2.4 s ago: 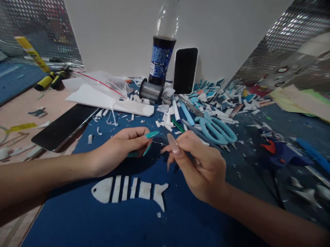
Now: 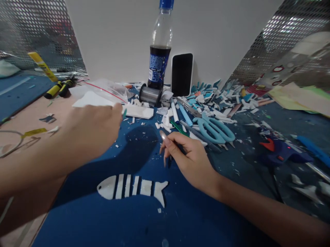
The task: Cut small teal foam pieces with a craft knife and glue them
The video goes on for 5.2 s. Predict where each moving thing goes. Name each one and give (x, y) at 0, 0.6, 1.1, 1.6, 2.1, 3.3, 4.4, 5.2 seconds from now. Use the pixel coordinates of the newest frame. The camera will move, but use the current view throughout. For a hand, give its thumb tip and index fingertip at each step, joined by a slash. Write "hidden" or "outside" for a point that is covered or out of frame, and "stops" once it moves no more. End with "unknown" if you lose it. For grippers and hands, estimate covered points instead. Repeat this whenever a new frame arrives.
thin clear fishing line: (154, 141) (153, 140) (155, 140) (154, 140) (158, 143) (156, 144) (148, 141) (152, 150)
left hand: (108, 123)/(114, 124) (122, 138)/(126, 140) (129, 131)/(125, 132) (119, 139)/(125, 140) (151, 135)/(145, 149) (150, 136)/(145, 150) (136, 134)/(131, 145) (146, 153)/(142, 162)
right hand: (164, 139)/(166, 157) (163, 139)/(166, 156) (166, 138)/(167, 156) (166, 138)/(167, 156) (171, 142)/(170, 161) (164, 144)/(166, 161) (159, 145)/(164, 162) (159, 155)/(159, 168)

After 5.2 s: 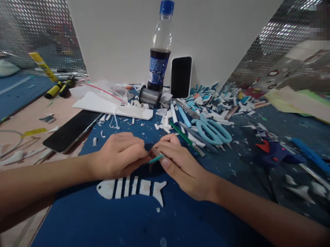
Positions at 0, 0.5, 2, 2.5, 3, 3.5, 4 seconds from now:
thin clear fishing line: (152, 151) (152, 152) (158, 141) (160, 140) (161, 137) (156, 144) (154, 145)
left hand: (145, 153)/(142, 162) (147, 155)/(139, 164) (148, 138)/(133, 149) (151, 141)/(138, 150) (147, 131)/(140, 150) (152, 137)/(146, 154) (152, 138)/(146, 153)
right hand: (158, 156)/(158, 168) (158, 157)/(167, 174) (168, 136)/(168, 159) (174, 128)/(170, 144) (183, 126)/(176, 143) (163, 148)/(165, 169) (161, 148)/(164, 170)

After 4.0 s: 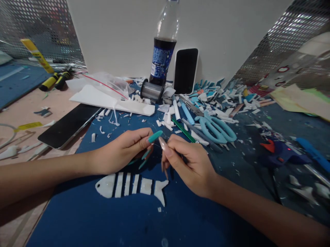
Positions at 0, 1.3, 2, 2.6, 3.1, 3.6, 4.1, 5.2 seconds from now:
thin clear fishing line: (157, 143) (156, 142) (158, 142) (162, 137) (163, 141) (152, 131) (153, 128) (153, 137)
left hand: (155, 135)/(148, 151) (155, 136)/(148, 153) (154, 152)/(153, 161) (150, 138)/(141, 151) (153, 138)/(142, 150) (132, 118)/(128, 121) (136, 114)/(132, 118) (144, 126)/(139, 136)
right hand: (165, 146)/(167, 169) (160, 145)/(161, 162) (163, 144)/(160, 161) (170, 135)/(166, 151) (165, 141)/(169, 157) (167, 136)/(170, 155) (167, 138)/(170, 157) (164, 144)/(167, 162)

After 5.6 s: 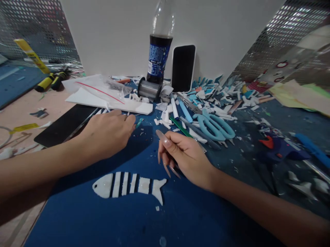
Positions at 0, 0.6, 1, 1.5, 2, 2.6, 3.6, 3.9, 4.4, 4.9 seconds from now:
thin clear fishing line: (147, 132) (151, 136) (150, 134) (150, 134) (156, 135) (155, 130) (153, 139) (152, 140) (148, 139) (142, 139)
left hand: (131, 125)/(125, 128) (130, 134)/(135, 137) (137, 126)/(131, 130) (124, 130)/(126, 133) (139, 132)/(144, 134) (142, 124)/(136, 130) (149, 134)/(141, 146) (149, 134)/(142, 148) (141, 135)/(134, 145) (124, 128)/(119, 141)
right hand: (162, 138)/(163, 156) (161, 139)/(164, 156) (162, 136)/(165, 154) (161, 137)/(165, 155) (162, 136)/(166, 156) (166, 134)/(168, 154) (159, 145)/(164, 164) (159, 147)/(164, 165) (157, 144)/(161, 161) (158, 143)/(158, 158)

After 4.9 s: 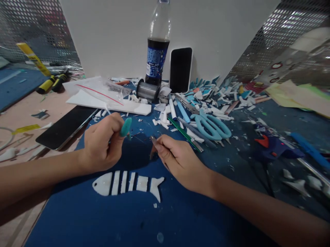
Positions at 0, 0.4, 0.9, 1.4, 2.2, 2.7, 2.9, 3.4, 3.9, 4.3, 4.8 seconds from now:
thin clear fishing line: (140, 138) (153, 139) (152, 136) (152, 132) (153, 134) (156, 137) (155, 139) (155, 141) stops
left hand: (122, 127)/(118, 140) (133, 138)/(134, 148) (128, 122)/(126, 128) (122, 128)/(125, 131) (135, 133)/(133, 136) (151, 132)/(142, 147) (149, 132)/(142, 146) (150, 136)/(146, 146) (150, 135)/(140, 147) (150, 137)/(146, 145) (150, 138)/(146, 145)
right hand: (155, 142)/(155, 157) (165, 148)/(159, 167) (166, 135)/(165, 151) (165, 131)/(167, 150) (164, 132)/(165, 151) (169, 136)/(168, 154) (166, 138)/(168, 157) (164, 142)/(165, 159) (164, 145)/(167, 162) (163, 144)/(164, 159) (163, 143)/(165, 160)

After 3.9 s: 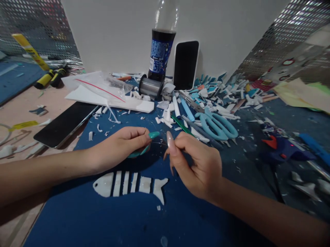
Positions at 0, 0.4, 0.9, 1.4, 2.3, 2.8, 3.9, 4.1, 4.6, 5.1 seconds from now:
thin clear fishing line: (159, 143) (160, 142) (159, 142) (159, 141) (156, 142) (156, 138) (156, 130) (159, 138) stops
left hand: (154, 135)/(143, 147) (154, 136)/(149, 145) (154, 138)/(149, 145) (153, 138)/(150, 145) (154, 136)/(147, 147) (154, 134)/(146, 146) (138, 118)/(132, 133) (149, 134)/(143, 147) (154, 137)/(144, 148) (156, 137)/(144, 149)
right hand: (169, 145)/(172, 164) (169, 144)/(169, 161) (168, 144)/(170, 162) (167, 144)/(169, 161) (162, 146)/(167, 164) (160, 140)/(162, 154) (173, 128)/(171, 145) (173, 135)/(169, 149) (170, 141)/(165, 153) (170, 142)/(165, 152)

